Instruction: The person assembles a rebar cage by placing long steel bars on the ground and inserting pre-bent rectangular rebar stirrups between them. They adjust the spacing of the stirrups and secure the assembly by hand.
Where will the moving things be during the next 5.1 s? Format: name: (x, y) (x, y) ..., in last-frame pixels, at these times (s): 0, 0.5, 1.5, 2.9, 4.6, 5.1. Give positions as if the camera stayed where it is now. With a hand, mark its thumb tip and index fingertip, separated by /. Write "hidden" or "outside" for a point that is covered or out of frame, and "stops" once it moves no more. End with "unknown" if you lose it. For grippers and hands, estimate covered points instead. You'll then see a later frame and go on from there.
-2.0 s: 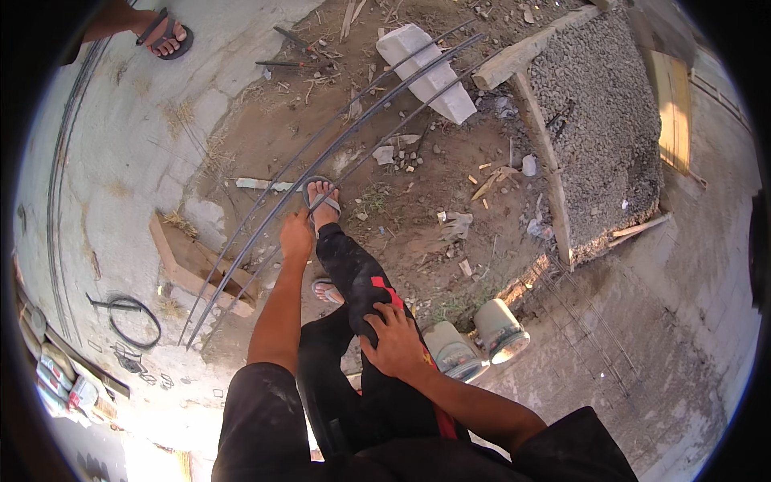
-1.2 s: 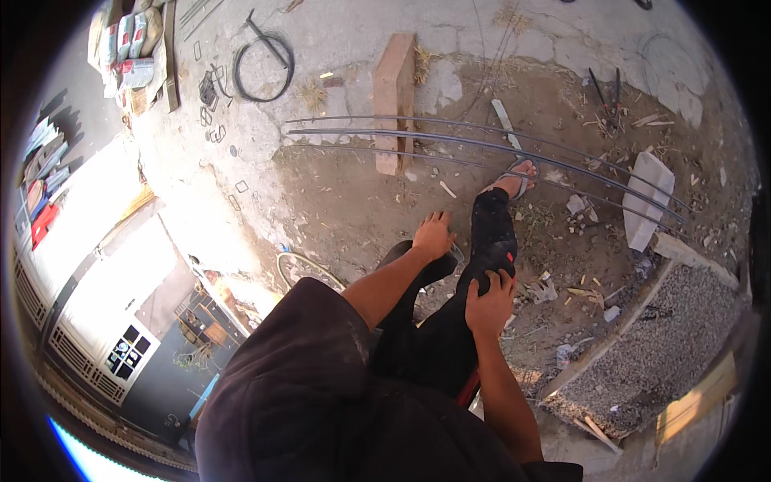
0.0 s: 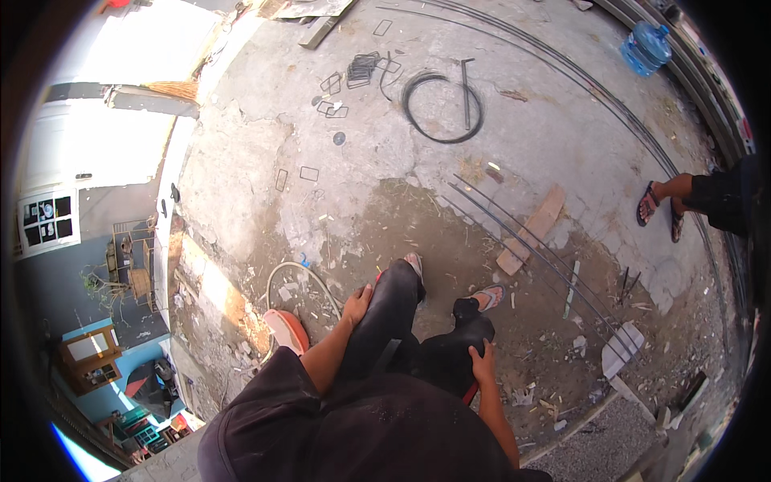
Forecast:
long steel rebar rod: (540, 272) (540, 272) (534, 270) (526, 259) stops
left hand: (373, 285)/(370, 286) (418, 174)/(417, 173) (451, 172)/(460, 164) (436, 194)/(445, 186) (301, 172)/(304, 173) (320, 86)/(319, 88)
right hand: (470, 346)/(485, 338) (531, 312)/(521, 309) (563, 293)/(567, 283) (468, 258)/(481, 255) (333, 149)/(345, 150) (350, 77)/(355, 85)

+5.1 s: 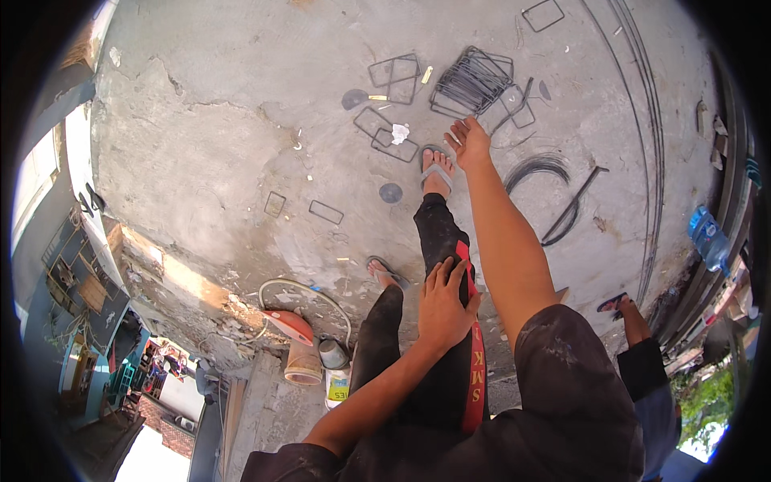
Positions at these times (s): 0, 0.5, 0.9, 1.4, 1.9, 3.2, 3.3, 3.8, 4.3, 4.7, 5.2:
bundle of rectangular rebar stirrups: (470, 84) (469, 79) (480, 115) (473, 349) (416, 411) (472, 345) (475, 331) (475, 323) (478, 322) (486, 310) (484, 310)
left hand: (477, 297)/(462, 262) (475, 271)/(457, 239) (467, 298)/(457, 271) (422, 325)/(425, 308) (416, 406)/(421, 402) (473, 342)/(469, 338) (476, 328)/(472, 324) (477, 321)/(476, 319) (482, 321)/(480, 317) (490, 310)/(488, 306) (489, 309)/(487, 306)
right hand: (470, 117)/(463, 122) (474, 78)/(467, 84) (493, 114)/(486, 113) (474, 337)/(470, 335) (421, 396)/(428, 387) (470, 352)/(472, 347) (472, 336)/(473, 331) (472, 324)/(474, 321) (474, 326)/(477, 324) (469, 320)/(470, 318) (469, 314)/(468, 312)

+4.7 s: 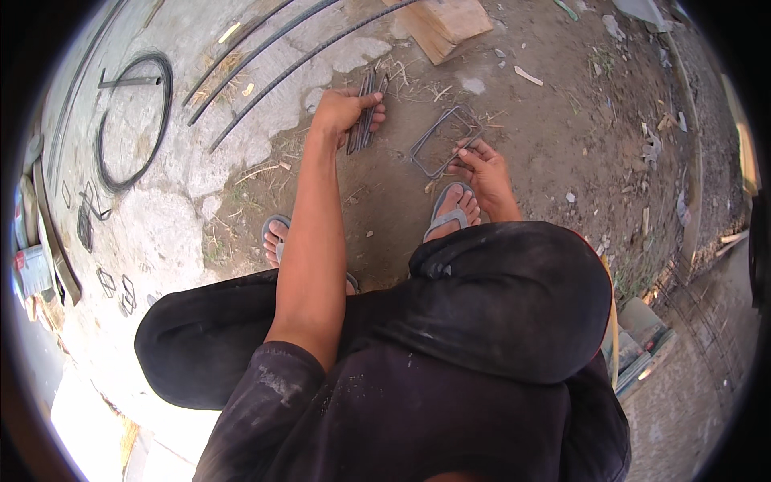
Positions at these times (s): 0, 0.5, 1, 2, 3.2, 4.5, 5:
bundle of rectangular rebar stirrups: (365, 111) (371, 115) (374, 112) (372, 113) (378, 116) (417, 114) (424, 116)
left hand: (382, 96)/(379, 102) (387, 96)/(386, 101) (386, 94)/(386, 98) (384, 93)/(383, 98) (393, 97)/(394, 102) (429, 84)/(436, 90) (428, 71)/(437, 78)
right hand: (462, 151)/(459, 145) (457, 147)/(455, 147) (454, 141)/(457, 146) (432, 124)/(437, 132) (441, 118)/(438, 123) (427, 120)/(427, 121) (429, 140)/(435, 122)

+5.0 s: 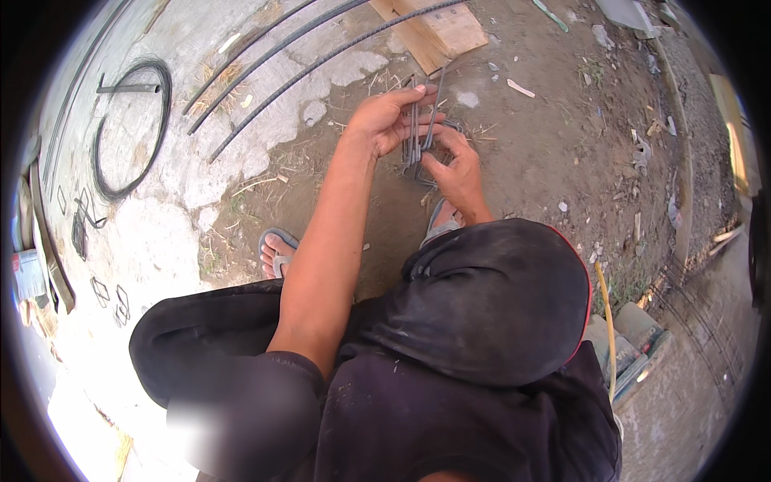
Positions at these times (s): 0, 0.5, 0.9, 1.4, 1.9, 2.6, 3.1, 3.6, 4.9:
bundle of rectangular rebar stirrups: (417, 130) (351, 124) (386, 133) (390, 137) (390, 140) (419, 148) (419, 148) (419, 148) (429, 146)
rectangular rebar stirrup: hidden hidden hidden hidden hidden (384, 143) (368, 118) (362, 116) (342, 133)
left hand: (420, 86)/(429, 93) (365, 91)/(370, 96) (403, 119)/(405, 125) (410, 125)/(403, 133) (390, 103)/(397, 107) (410, 122)/(408, 132) (392, 106)/(389, 113) (380, 116)/(371, 125) (417, 150)/(405, 139)
right hand: (422, 153)/(428, 136) (477, 138)/(474, 132) (458, 140)/(469, 131) (441, 155)/(450, 153) (392, 132)/(395, 133) (444, 154)/(438, 156) (474, 138)/(472, 139) (474, 143)/(470, 140) (448, 153)/(459, 130)

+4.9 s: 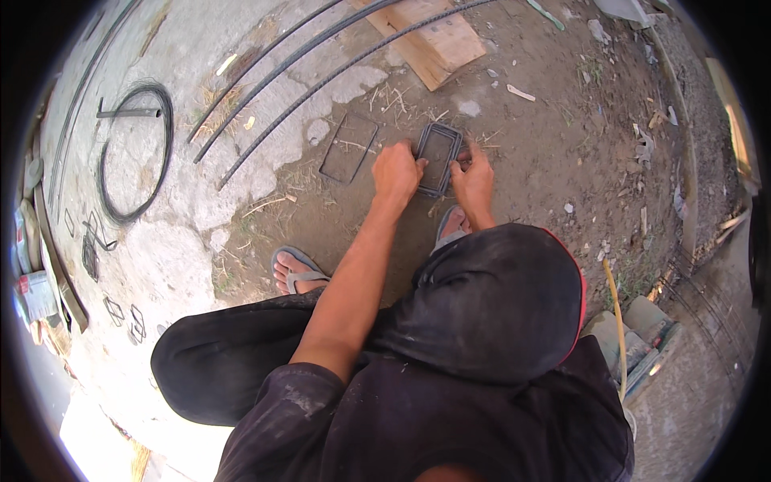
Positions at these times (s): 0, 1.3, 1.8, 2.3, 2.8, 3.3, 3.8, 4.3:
rectangular rebar stirrup: (349, 148) (363, 129) (408, 146) (476, 189) (436, 161) hidden hidden hidden
left hand: (425, 162)/(412, 151) (359, 122)/(357, 126) (407, 131)/(408, 132) (461, 207)/(460, 203) (446, 146)/(432, 153) (424, 147)/(413, 144) (458, 166)/(431, 160) (442, 155)/(424, 157)
right hand: (456, 163)/(466, 140) (473, 153)/(471, 142) (454, 131)/(466, 101) (494, 170)/(475, 172) (451, 175)/(448, 178) (441, 180)/(448, 183) (445, 182)/(437, 171) (443, 176)/(437, 161)

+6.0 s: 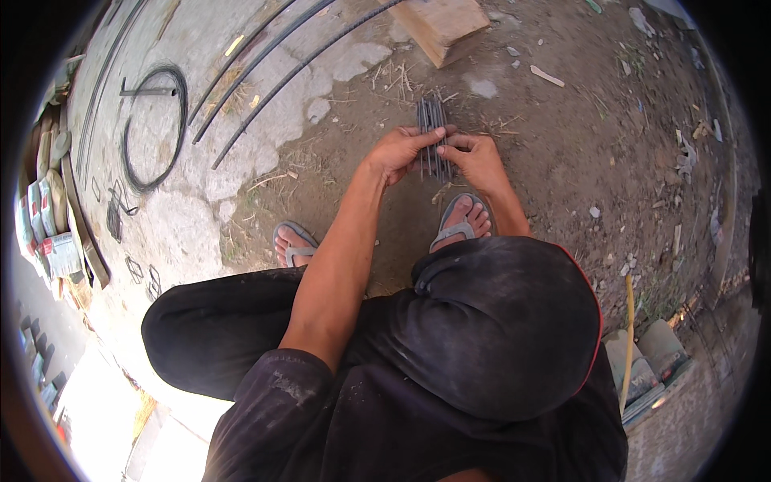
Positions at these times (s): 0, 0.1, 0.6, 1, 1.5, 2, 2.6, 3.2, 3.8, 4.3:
bundle of rectangular rebar stirrups: (432, 139) (434, 135) (307, 192) (174, 235) (177, 278) (183, 306) (188, 313) (189, 316) (212, 368) (212, 358)
rectangular rebar stirrup: (154, 278) (154, 278) (154, 278) (154, 278) (154, 278) (160, 281) (158, 285) (176, 299) hidden hidden
rectangular rebar stirrup: hidden hidden (224, 344) (224, 344) (224, 344) (224, 344) (224, 344) (224, 344) (224, 344) (218, 328)
left hand: (443, 130)/(449, 133) (444, 126)/(451, 130) (334, 172)/(342, 190) (159, 230)/(178, 222) (174, 281)/(176, 271) (175, 306)/(174, 289) (182, 316)/(179, 302) (179, 315)/(181, 297) (208, 374)/(210, 365) (209, 365)/(208, 355)
right hand: (439, 149)/(440, 148) (440, 147)/(441, 147) (420, 147)/(424, 148) (282, 51)/(303, 47) (138, 227)/(142, 218) (161, 271)/(159, 268) (161, 280)/(165, 277) (161, 283)/(165, 290) (206, 321)/(205, 324) (212, 312)/(212, 314)

